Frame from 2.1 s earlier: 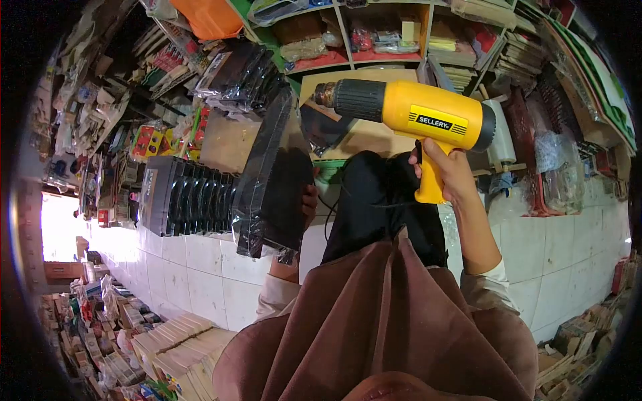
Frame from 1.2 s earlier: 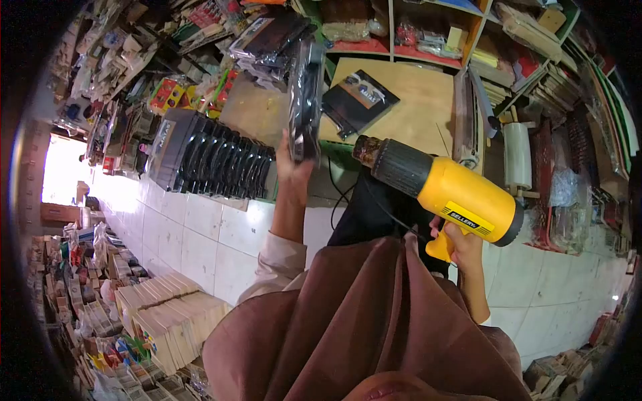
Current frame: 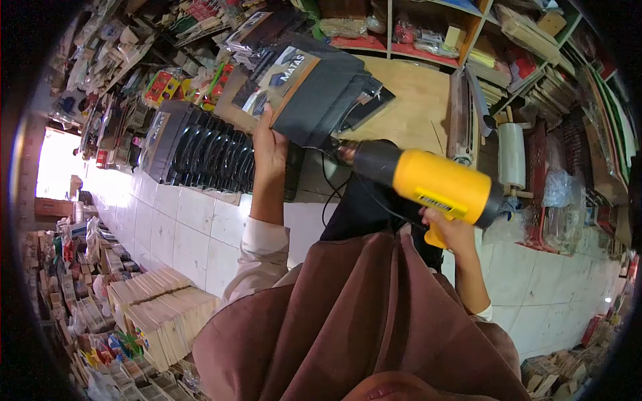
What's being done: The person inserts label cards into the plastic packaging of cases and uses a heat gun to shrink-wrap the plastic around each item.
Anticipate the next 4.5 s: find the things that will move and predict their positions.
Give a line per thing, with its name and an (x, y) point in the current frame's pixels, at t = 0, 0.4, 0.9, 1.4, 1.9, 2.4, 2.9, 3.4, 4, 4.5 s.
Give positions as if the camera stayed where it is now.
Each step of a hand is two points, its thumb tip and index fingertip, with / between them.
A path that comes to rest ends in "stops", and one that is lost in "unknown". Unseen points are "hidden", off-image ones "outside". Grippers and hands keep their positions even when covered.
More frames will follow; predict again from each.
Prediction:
yellow and black heat gun: (426, 180) (405, 157) (445, 151) (458, 166) (466, 144) (450, 173) (471, 172) (461, 170) (466, 105) (441, 70)
black MATAS case in plastic wrap: (306, 92) (320, 85) (319, 101) (302, 101) (309, 101) (319, 88) (341, 83) (315, 86) (300, 82) (280, 97)
left hand: (269, 108)/(277, 100) (307, 116)/(295, 102) (291, 128)/(285, 106) (279, 131)/(288, 109) (277, 133)/(287, 112) (282, 97)/(290, 95) (302, 96)/(311, 95) (314, 110)/(345, 116) (318, 112)/(351, 112) (298, 123)/(321, 115)
right hand: (425, 213)/(427, 201) (401, 190)/(410, 170) (438, 182)/(440, 173) (453, 200)/(452, 184) (459, 171)/(459, 166) (444, 205)/(443, 195) (458, 196)/(458, 191) (454, 199)/(455, 183) (454, 130)/(448, 129) (429, 83)/(423, 89)

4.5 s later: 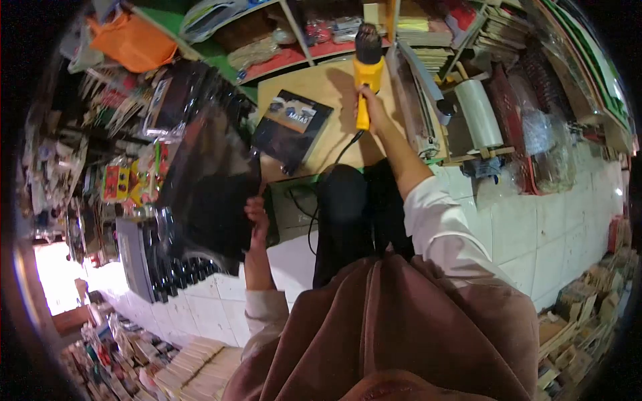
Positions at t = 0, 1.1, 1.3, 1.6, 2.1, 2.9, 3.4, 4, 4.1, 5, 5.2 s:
yellow and black heat gun: (368, 70) (364, 90) (364, 90) (364, 90) (364, 90) (400, 135) (403, 252) (387, 216) (437, 201) (445, 240) (472, 200)
black MATAS case in plastic wrap: (209, 185) (249, 217) (258, 226) (255, 243) (281, 261) (256, 249) (257, 248) (265, 245) (261, 244) (326, 206) (295, 153)
left hand: (239, 203)/(257, 185) (271, 202)/(288, 183) (283, 199)/(292, 179) (275, 190)/(285, 177) (265, 199)/(262, 198) (228, 196)/(231, 196) (228, 198)/(230, 198) (229, 199)/(239, 190) (236, 194)/(253, 180) (296, 215)/(293, 212) (261, 153)/(259, 148)
right hand: (361, 86)/(357, 95) (386, 129)/(390, 129) (353, 152)/(355, 161) (326, 244)/(316, 233) (366, 144)/(364, 144) (396, 175)/(393, 160) (401, 281)/(403, 270) (383, 249)/(385, 241) (427, 237)/(423, 223) (440, 270)/(437, 254) (450, 231)/(452, 219)

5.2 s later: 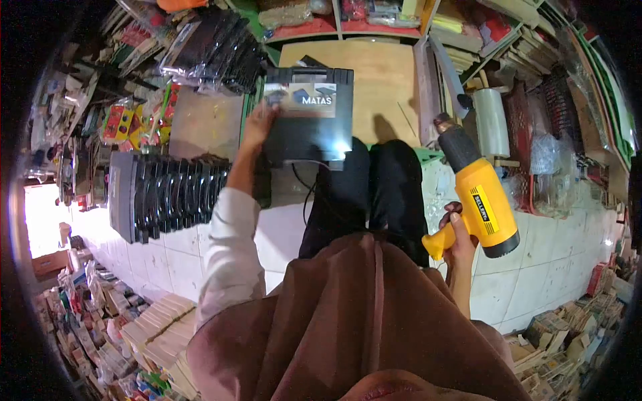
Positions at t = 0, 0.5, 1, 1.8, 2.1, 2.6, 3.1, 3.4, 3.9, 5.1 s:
yellow and black heat gun: (478, 190) (448, 121) (403, 58) (395, 61) (395, 61) (395, 61) (395, 61) (395, 61) (395, 61) (407, 50)
black MATAS case in plastic wrap: (308, 115) (306, 91) stops
black MATAS case in plastic wrap: (195, 48) (195, 48) (195, 48) (195, 48) (202, 47) (202, 53) (342, 179) (357, 201) (354, 199) (261, 156)
left hand: (277, 105)/(275, 102) (287, 70)/(289, 69) (320, 91)/(306, 67) (189, 68)/(183, 75) (186, 57)/(185, 63) (177, 69)/(177, 72) (302, 201)/(304, 198) (327, 219)/(314, 195) (309, 194)/(320, 157) (247, 163)/(266, 157)
right hand: (453, 215)/(456, 205) (428, 141)/(430, 139) (389, 68)/(384, 73) (401, 95)/(405, 95) (405, 119)/(409, 116) (412, 125)/(417, 118) (385, 149)/(390, 132) (389, 194)/(403, 162) (373, 199)/(360, 159) (397, 63)/(388, 65)

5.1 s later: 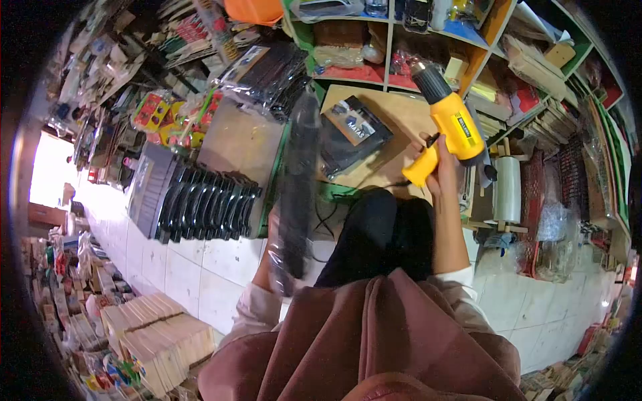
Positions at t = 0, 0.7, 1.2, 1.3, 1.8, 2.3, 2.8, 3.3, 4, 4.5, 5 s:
yellow and black heat gun: (451, 120) (404, 247) (390, 261) (391, 264) (401, 252) (406, 210) (408, 223) (430, 205) (431, 254) (418, 266) (432, 240)
black MATAS case in plastic wrap: (297, 190) (251, 195) (256, 190) (253, 193) (257, 188) (254, 197) (255, 199) (263, 208) (279, 188) (284, 152) (303, 167)
left hand: (286, 195)/(305, 194) (286, 205)/(309, 195) (292, 203)/(317, 196) (288, 205)/(317, 199) (282, 203)/(309, 193) (279, 209)/(311, 198) (282, 208)/(312, 200) (288, 219)/(299, 220) (279, 207)/(293, 201) (269, 185)/(277, 176) (270, 188)/(282, 176)
right hand: (443, 134)/(434, 133) (398, 299)/(398, 268) (388, 300)/(390, 279) (389, 303)/(391, 284) (402, 290)/(402, 273) (406, 251)/(403, 239) (409, 258)/(408, 253) (433, 242)/(425, 234) (429, 299)/(424, 271) (414, 298)/(411, 283) (426, 271)/(424, 263)

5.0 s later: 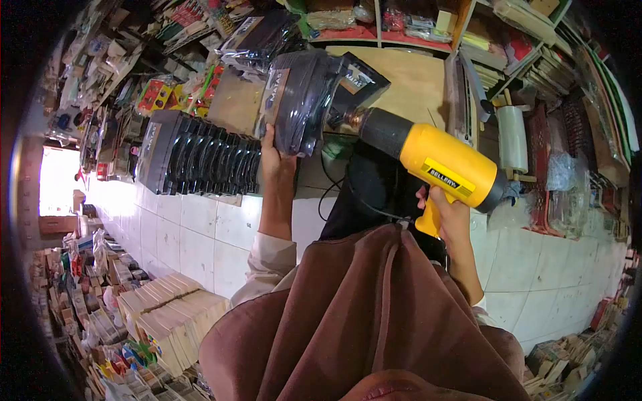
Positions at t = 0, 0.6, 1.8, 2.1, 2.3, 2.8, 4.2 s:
yellow and black heat gun: (433, 160) (420, 182) (446, 136) (461, 137) (447, 170) (423, 114) (495, 184)
black MATAS case in plastic wrap: (301, 102) (300, 102) (308, 109) (299, 113) (301, 115) (320, 134) (324, 98)
left hand: (271, 124)/(282, 115) (260, 113)/(272, 110) (278, 140)/(279, 122) (273, 144)/(282, 126) (274, 144)/(290, 128) (285, 164)/(301, 147) (289, 121)/(303, 115)
right hand: (430, 187)/(427, 181) (422, 211)/(423, 201) (443, 160)/(442, 154) (457, 163)/(455, 159) (451, 202)/(449, 183) (426, 142)/(428, 135) (495, 222)/(486, 200)

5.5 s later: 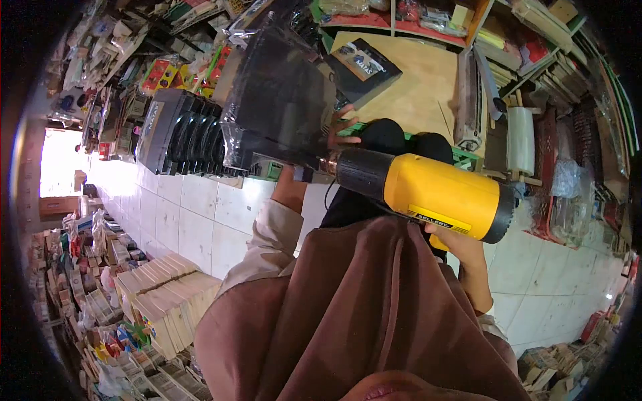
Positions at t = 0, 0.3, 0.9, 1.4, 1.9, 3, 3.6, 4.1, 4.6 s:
yellow and black heat gun: (426, 192) (429, 188) (459, 142) (474, 185) (482, 122) (490, 134) (497, 141) (442, 129) (435, 126)
black MATAS case in plastic wrap: (281, 100) (272, 99) (274, 111) (308, 101) (316, 120) (343, 47) (357, 68) (359, 65) (363, 67)
left hand: (307, 115)/(336, 100) (311, 108)/(336, 96) (303, 118)/(323, 117) (281, 111)/(300, 109) (284, 123)/(299, 121) (325, 67)/(315, 54) (337, 43)/(340, 45) (367, 71)/(359, 47) (364, 74)/(355, 53)
right hand: (421, 231)/(430, 202) (428, 219)/(432, 205) (454, 165)/(454, 160) (476, 223)/(471, 197) (481, 151)/(475, 145) (479, 166)/(483, 152) (492, 160)/(487, 162) (438, 147)/(442, 146) (429, 143)/(429, 142)

